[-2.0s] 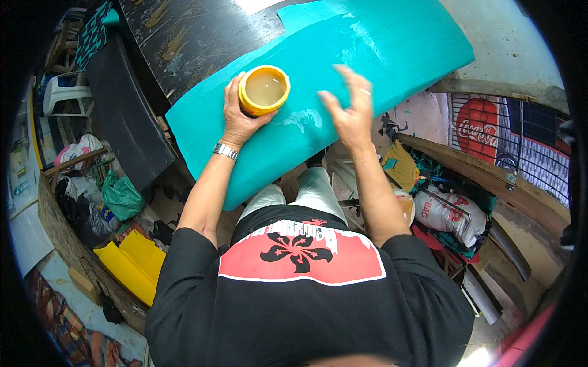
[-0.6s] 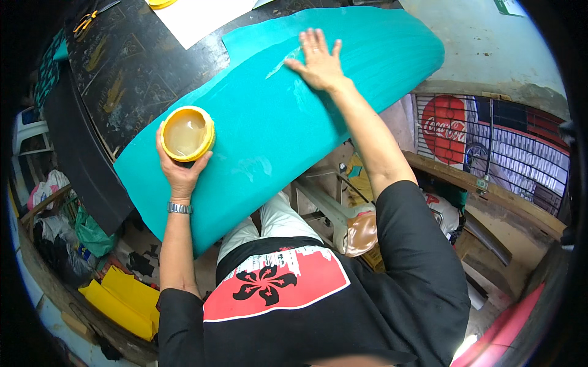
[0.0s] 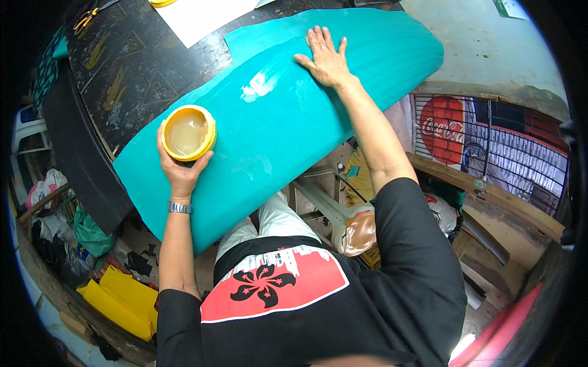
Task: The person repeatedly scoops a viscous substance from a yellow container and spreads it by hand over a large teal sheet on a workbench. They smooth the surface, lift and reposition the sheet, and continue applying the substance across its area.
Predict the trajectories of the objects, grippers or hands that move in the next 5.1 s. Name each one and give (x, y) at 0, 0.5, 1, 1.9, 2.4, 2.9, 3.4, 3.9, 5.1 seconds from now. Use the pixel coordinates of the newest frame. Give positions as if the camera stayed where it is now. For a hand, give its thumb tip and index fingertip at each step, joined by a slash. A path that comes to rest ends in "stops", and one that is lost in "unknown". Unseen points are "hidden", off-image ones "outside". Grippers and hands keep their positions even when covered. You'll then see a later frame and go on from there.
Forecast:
yellow glue container: (188, 134) (153, 81) (161, 62) (152, 53) stops
large teal sheet: (271, 115) (271, 115) (271, 115) (257, 121) (248, 127) (251, 121) (250, 121) (248, 121) (245, 126)
left hand: (210, 152)/(164, 124) (174, 100)/(137, 81) (167, 67)/(136, 44) (141, 188)/(145, 180) (136, 185)/(141, 181) (126, 178)/(130, 174) (125, 175)/(129, 173) (129, 172)/(133, 167) (129, 172)/(134, 168)
right hand: (295, 56)/(309, 29) (259, 89)/(257, 50) (206, 144)/(202, 95) (156, 63)/(163, 39) (141, 30)/(172, 16) (325, 93)/(326, 79) (243, 122)/(262, 79) (157, 109)/(156, 84) (221, 125)/(231, 81)

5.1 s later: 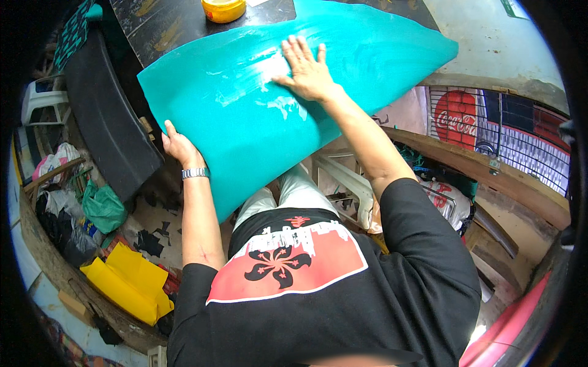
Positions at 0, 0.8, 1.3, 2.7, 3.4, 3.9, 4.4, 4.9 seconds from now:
large teal sheet: (280, 96) (280, 88) (277, 94) (288, 80) (275, 94) (276, 96) (270, 87) (256, 81)
left hand: (166, 120)/(168, 121) (167, 120)/(173, 118) (166, 120)/(171, 119) (157, 119)/(160, 121) (167, 120)/(172, 118) (166, 120)/(173, 121) (149, 124)/(152, 126) (132, 125)/(129, 133)
right hand: (272, 79)/(284, 43) (234, 15)/(242, 0) (219, 16)/(245, 16) (208, 147)/(209, 110) (218, 23)/(238, 12) (209, 27)/(237, 36) (401, 95)/(376, 85) (415, 88)/(389, 72)

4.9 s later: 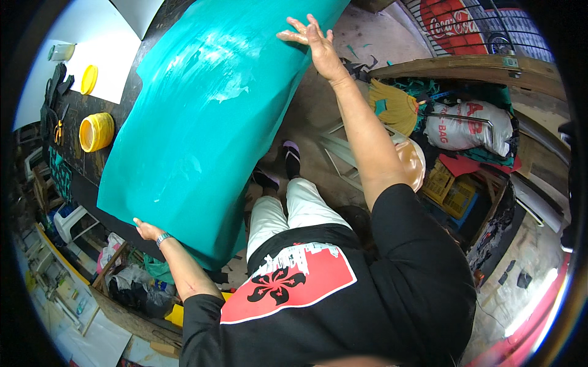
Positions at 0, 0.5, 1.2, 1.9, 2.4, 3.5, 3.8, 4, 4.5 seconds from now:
large teal sheet: (207, 115) (206, 114) (204, 118) (208, 131) (204, 149) (201, 145) (205, 143) (204, 136) (216, 102)
left hand: (132, 216)/(137, 219) (127, 222)/(134, 221) (129, 216)/(139, 214) (126, 216)/(130, 216) (160, 231)/(157, 222) (155, 221)/(156, 217) (155, 220)/(158, 216) (152, 222)/(160, 219) (152, 220)/(155, 220)
right hand: (311, 30)/(279, 34) (319, 25)/(293, 14) (252, 85)/(268, 43) unknown

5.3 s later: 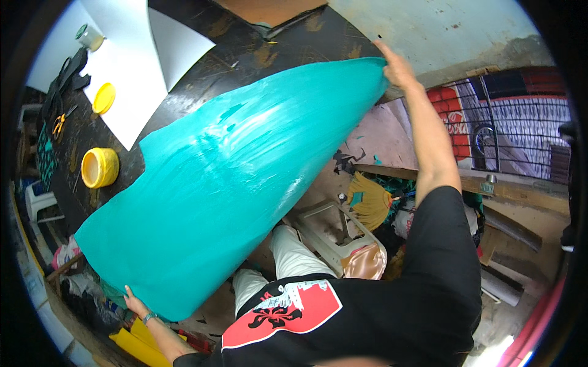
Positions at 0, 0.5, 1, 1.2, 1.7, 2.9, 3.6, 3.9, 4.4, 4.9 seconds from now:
large teal sheet: (230, 174) (215, 157) (220, 164) (239, 166) (203, 178) (198, 199) (213, 182) (199, 192) (192, 193) (182, 211)
left hand: (124, 284)/(123, 292) (142, 293)/(144, 294) (143, 296)/(146, 298) (144, 294)/(147, 295) (154, 273)/(157, 271) (151, 267)/(157, 263) (144, 268)/(151, 266) (146, 263)/(153, 260) (150, 260)/(156, 254) (151, 264)/(155, 258)
right hand: (389, 65)/(374, 39) outside outside (275, 4)/outside (125, 174)/(108, 148) (134, 184)/(160, 173) (246, 184)/(246, 140) (197, 247)/(188, 202) (141, 256)/(130, 234) (115, 146)/(127, 134)

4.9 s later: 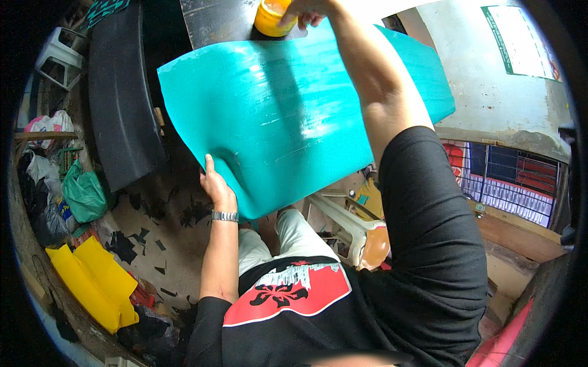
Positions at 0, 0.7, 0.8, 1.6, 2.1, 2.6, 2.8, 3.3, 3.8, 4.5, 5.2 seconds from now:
large teal sheet: (294, 115) (300, 122) (297, 115) (311, 112) (300, 110) (286, 110) (280, 108) (275, 105) (281, 115) (286, 118) (296, 121)
left hand: (206, 154)/(206, 153) (185, 153)/(188, 162) (180, 149)/(184, 154) (182, 145)/(191, 157) (187, 141)/(196, 146) (171, 141)/(177, 146) (168, 138)/(169, 143) (163, 139)/(165, 145) (179, 136)/(177, 143) (186, 132)/(188, 138) (190, 135)/(189, 140)
right hand: (275, 20)/(283, 23) (386, 133)/(383, 121) (385, 132)/(399, 119) (326, 161)/(342, 121) (238, 205)/(246, 154) (389, 134)/(400, 126) (369, 137)/(389, 130) (379, 143)/(396, 126) (308, 198)/(320, 155) (257, 211)/(270, 168) (251, 221)/(256, 181)

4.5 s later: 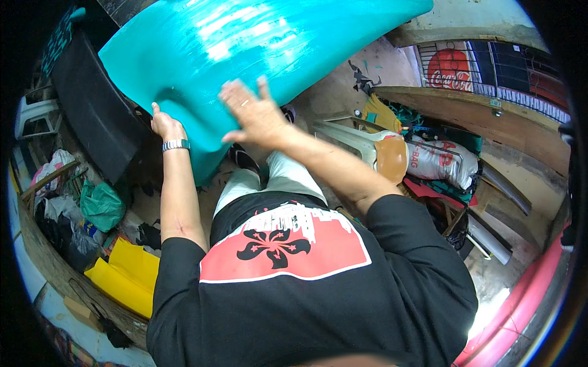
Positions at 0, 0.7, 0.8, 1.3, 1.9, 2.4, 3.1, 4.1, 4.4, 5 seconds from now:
large teal sheet: (243, 50) (253, 48) (252, 41) (264, 36) (284, 18) (298, 16) (296, 12) (278, 16) (288, 9) (288, 30)
left hand: (152, 102)/(159, 107) (155, 101)/(159, 108) (155, 101)/(161, 106) (153, 111)/(166, 110) (167, 111)/(179, 108) (177, 118)/(175, 115) (167, 130)/(167, 134) (210, 105)/(192, 112) (215, 79)/(183, 86) (208, 73)/(191, 73)
right hand: (225, 142)/(225, 95) (221, 154)/(215, 112) (229, 120)/(235, 80) (351, 40)/(380, 47) (381, 14)/(392, 38) (375, 15)/(403, 32) outside outside outside (373, 3)/outside

